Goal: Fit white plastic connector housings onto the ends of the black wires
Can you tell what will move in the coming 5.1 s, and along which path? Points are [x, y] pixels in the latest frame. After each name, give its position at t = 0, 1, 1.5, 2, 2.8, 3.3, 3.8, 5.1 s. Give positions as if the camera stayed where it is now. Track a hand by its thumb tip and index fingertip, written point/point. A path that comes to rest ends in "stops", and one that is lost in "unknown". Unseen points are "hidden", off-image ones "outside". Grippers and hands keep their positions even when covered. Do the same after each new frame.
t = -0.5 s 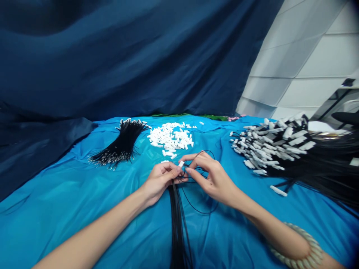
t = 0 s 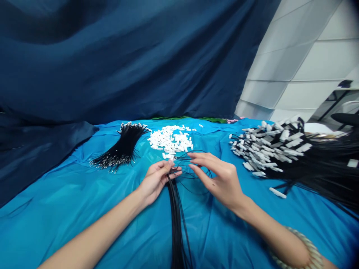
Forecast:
white plastic connector housing: [171, 159] [170, 159] [172, 161] [172, 160] [172, 161] [172, 161] [163, 155] hidden
single black wire: hidden hidden hidden hidden hidden hidden [200, 154] [193, 189]
left hand: [174, 162]/[175, 165] [169, 159]/[173, 164] [172, 160]/[175, 164] [174, 161]/[175, 166] [171, 161]/[175, 166] [172, 161]/[175, 165] [165, 157]/[168, 161] unknown
right hand: [193, 169]/[188, 166] [188, 177]/[185, 178] [183, 188]/[178, 191] [181, 187]/[177, 189] [180, 188]/[174, 190] [178, 188]/[174, 186] [210, 148]/[203, 146] [188, 169]/[185, 171]

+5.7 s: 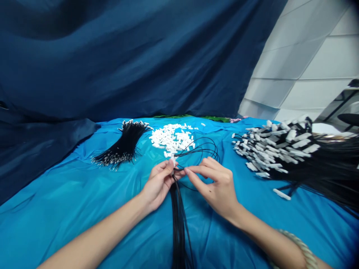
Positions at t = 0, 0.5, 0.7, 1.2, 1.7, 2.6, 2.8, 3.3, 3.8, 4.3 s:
white plastic connector housing: [173, 161] [175, 162] [176, 162] [168, 157] [165, 154] [163, 153] [164, 154] [173, 159] stops
single black wire: hidden hidden hidden hidden [189, 218] [213, 154] [215, 167] [196, 191] stops
left hand: [175, 161]/[178, 165] [178, 163]/[181, 168] [179, 164]/[182, 168] [170, 157]/[172, 162] [167, 155]/[168, 160] [164, 154]/[167, 159] [167, 155]/[168, 160] [175, 160]/[178, 164] stops
right hand: [190, 171]/[186, 173] [188, 171]/[183, 172] [188, 172]/[183, 172] [181, 193]/[174, 192] [186, 184]/[177, 180] [229, 141]/[219, 134] [228, 143]/[221, 134] [192, 170]/[186, 165] [191, 171]/[186, 167] [190, 169]/[188, 170]

